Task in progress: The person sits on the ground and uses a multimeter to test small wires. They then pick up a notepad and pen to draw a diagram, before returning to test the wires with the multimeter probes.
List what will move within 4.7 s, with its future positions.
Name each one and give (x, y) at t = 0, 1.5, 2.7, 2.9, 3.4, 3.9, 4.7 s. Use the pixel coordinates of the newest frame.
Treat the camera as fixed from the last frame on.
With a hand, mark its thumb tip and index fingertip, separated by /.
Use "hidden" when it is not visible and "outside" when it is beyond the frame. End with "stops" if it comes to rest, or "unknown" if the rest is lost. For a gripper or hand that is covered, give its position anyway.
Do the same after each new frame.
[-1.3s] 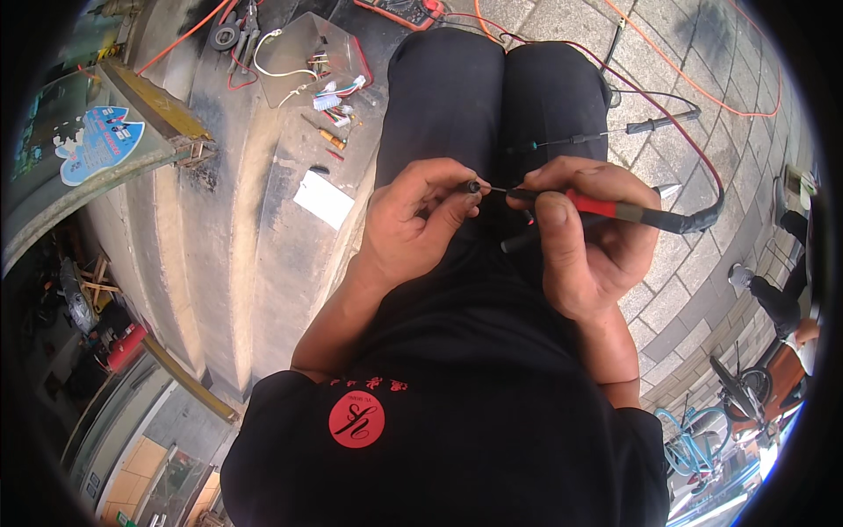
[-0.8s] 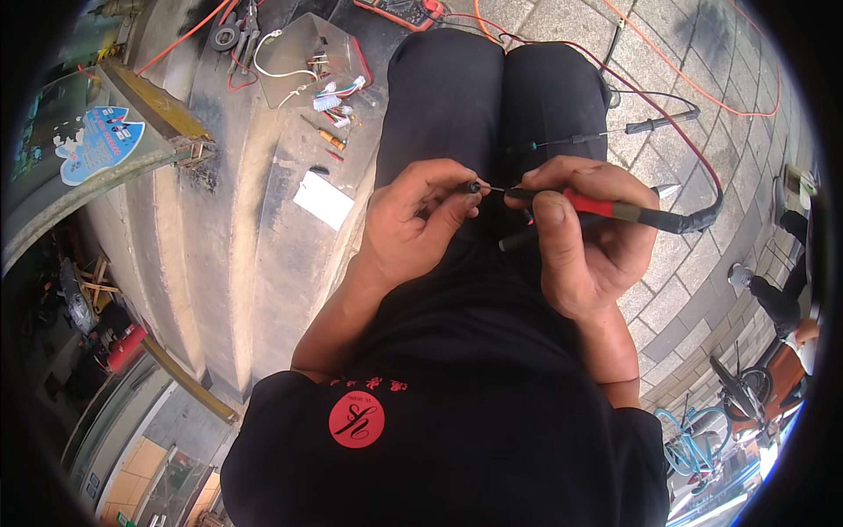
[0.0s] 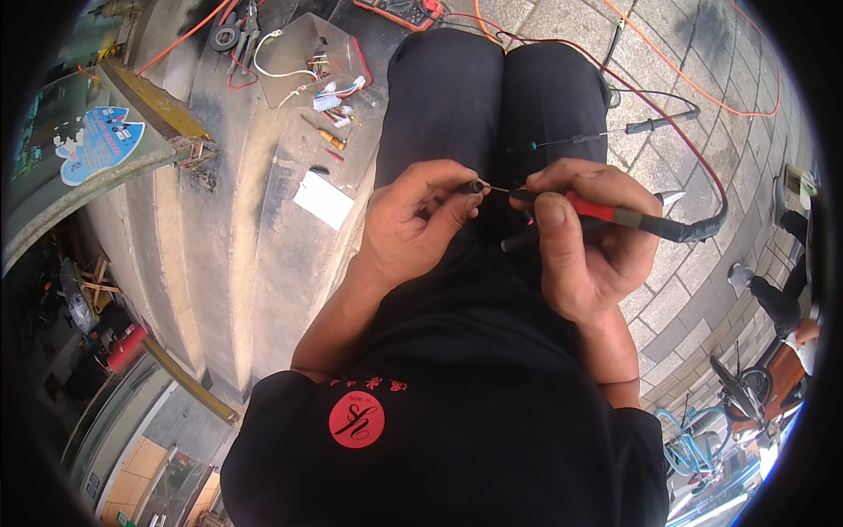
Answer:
red multimeter probe: (595, 211) (593, 219) (626, 196) (594, 214) (533, 229) (522, 227) (519, 228)
black pen: (589, 223) (590, 229) (585, 243) (604, 229) (550, 279) (527, 268) (523, 244)
black connector cable: (472, 187) (476, 192) (452, 154) (438, 144) (441, 136) (458, 125) (458, 125)
left hand: (471, 200)/(465, 171) (472, 202)/(468, 176) (460, 179)/(447, 151) (446, 169)/(427, 144) (438, 162)/(403, 132) (330, 192)/(320, 202) (318, 172)/(320, 182)
right hand: (533, 204)/(583, 173) (535, 211)/(582, 181) (586, 202)/(597, 168) (567, 228)/(573, 193) (542, 251)/(548, 210) (530, 240)/(526, 210) (545, 234)/(550, 217)

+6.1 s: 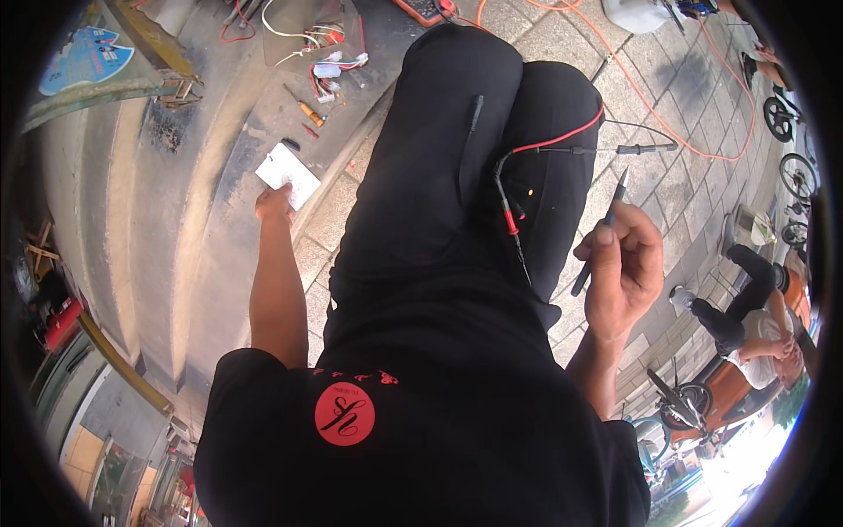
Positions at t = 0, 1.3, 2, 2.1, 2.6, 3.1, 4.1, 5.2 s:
black pen: (603, 231) (527, 201) (452, 217) (449, 225) (454, 221) (442, 227) (436, 225) (436, 211)
white paper notepad: (287, 177) (380, 126) (388, 118) stops
left hand: (288, 183)/(280, 187) (364, 139)/(362, 132) (369, 135)/(387, 110) stops
right hand: (602, 232)/(619, 201) (491, 196)/(485, 173) (423, 208)/(418, 186) (424, 212)/(419, 191) (426, 210)/(426, 192) (420, 216)/(416, 197) (417, 215)/(414, 198) (414, 206)/(413, 186)

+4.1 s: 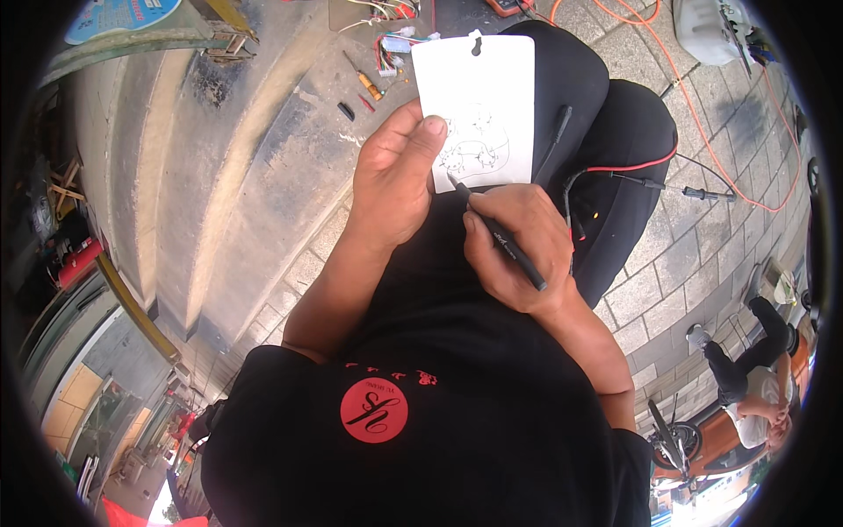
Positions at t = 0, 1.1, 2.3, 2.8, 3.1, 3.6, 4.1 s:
black pen: (498, 232) (499, 217) (501, 217) (508, 219) (510, 220) (513, 220) (519, 224)
right hand: (477, 217)/(481, 201) (476, 206)/(482, 187) (479, 204)/(484, 185) (484, 206)/(491, 187) unknown

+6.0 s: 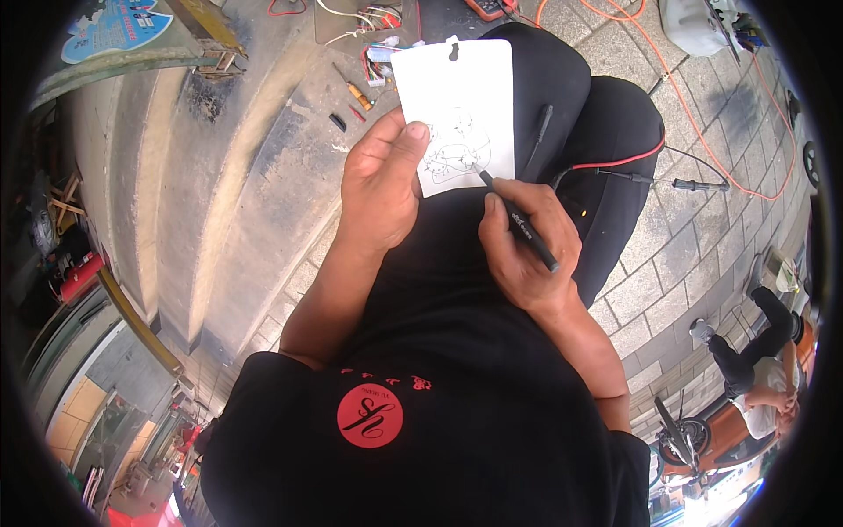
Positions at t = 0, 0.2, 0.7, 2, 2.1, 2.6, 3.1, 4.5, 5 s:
black pen: (518, 219) (517, 220) (512, 254) (468, 254) (471, 249) (471, 244) (474, 240) (483, 238) (488, 239)
right hand: (494, 205)/(502, 191) (495, 205)/(502, 192) (488, 233)/(494, 222) (472, 251)/(468, 229) (474, 247)/(471, 225) (474, 236)/(470, 218) (472, 236)/(469, 215) (480, 230)/(478, 209) (481, 231)/(480, 211)

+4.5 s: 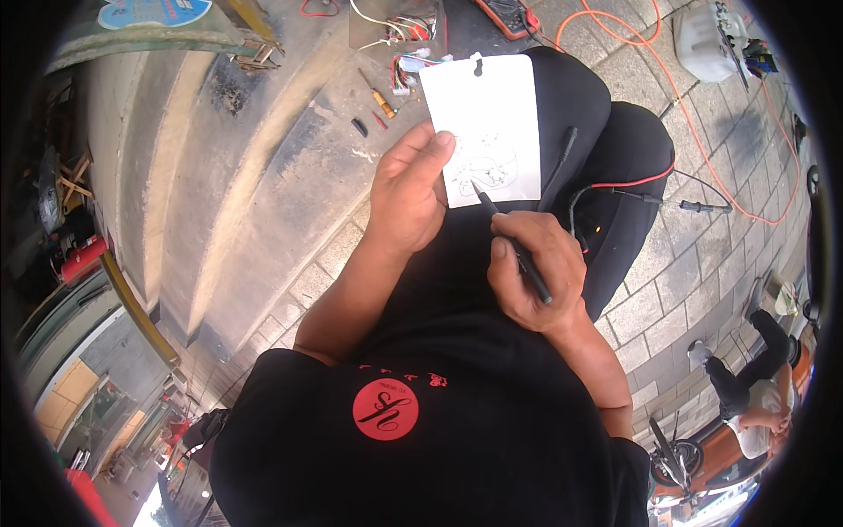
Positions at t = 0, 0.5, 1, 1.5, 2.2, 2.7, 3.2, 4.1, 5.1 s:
black pen: (512, 244) (515, 244) (516, 247) (483, 230) (393, 196) (327, 163) (325, 163) (362, 159) (362, 159)
white paper notepad: (483, 129) (484, 129) (481, 127) (333, 159) stops
left hand: (442, 132)/(468, 114) (443, 133)/(468, 113) (439, 131)/(464, 112) (324, 172)/(325, 166) (376, 194)/(402, 183) (325, 152)/(325, 158) (327, 152)/(310, 160) (583, 204)/(591, 172) (580, 211)/(589, 192)
right hand: (502, 239)/(504, 218) (503, 240)/(505, 221) (506, 243)/(507, 225) (485, 256)/(468, 227) (412, 248)/(384, 206) (475, 265)/(470, 239) (515, 283)/(520, 259) (650, 206)/(639, 210) (620, 217)/(623, 207)

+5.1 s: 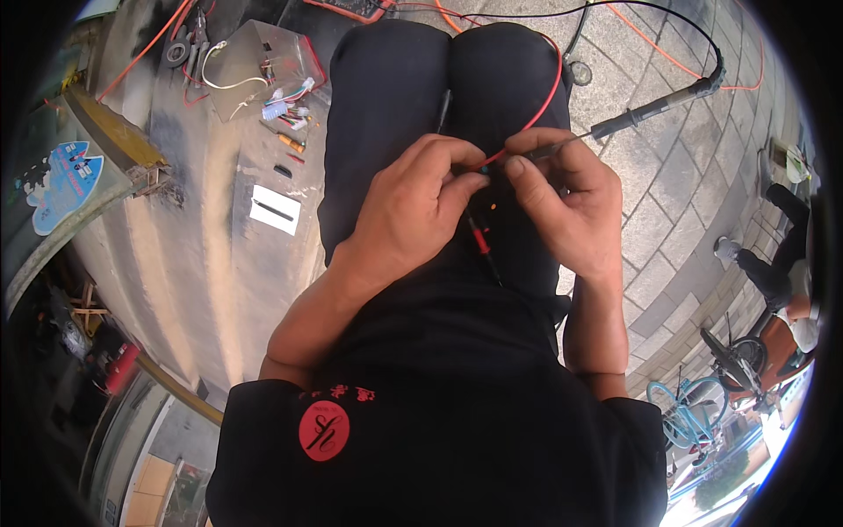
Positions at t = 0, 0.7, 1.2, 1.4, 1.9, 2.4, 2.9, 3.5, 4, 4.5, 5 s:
black multimeter probe: (645, 112) (649, 149) (650, 148) (653, 151) (654, 142) (641, 125) (636, 124) (632, 132) stops
left hand: (474, 177)/(471, 153) (462, 180)/(466, 164) (461, 178)/(467, 162) (463, 178)/(469, 161) (467, 179)/(470, 160) (469, 175)/(469, 155) (466, 170)/(466, 142) (471, 162)/(464, 140) (476, 163)/(466, 138) (309, 152)/(309, 160) (304, 157)/(304, 168)
right hand: (514, 167)/(517, 152) (508, 178)/(527, 188) (510, 175)/(530, 181) (512, 173)/(525, 177) (513, 172)/(517, 165) (520, 154)/(530, 166) (528, 157)/(541, 176) (473, 253)/(499, 252) (485, 239)/(505, 235) (483, 236)/(505, 232) (474, 253)/(494, 243)

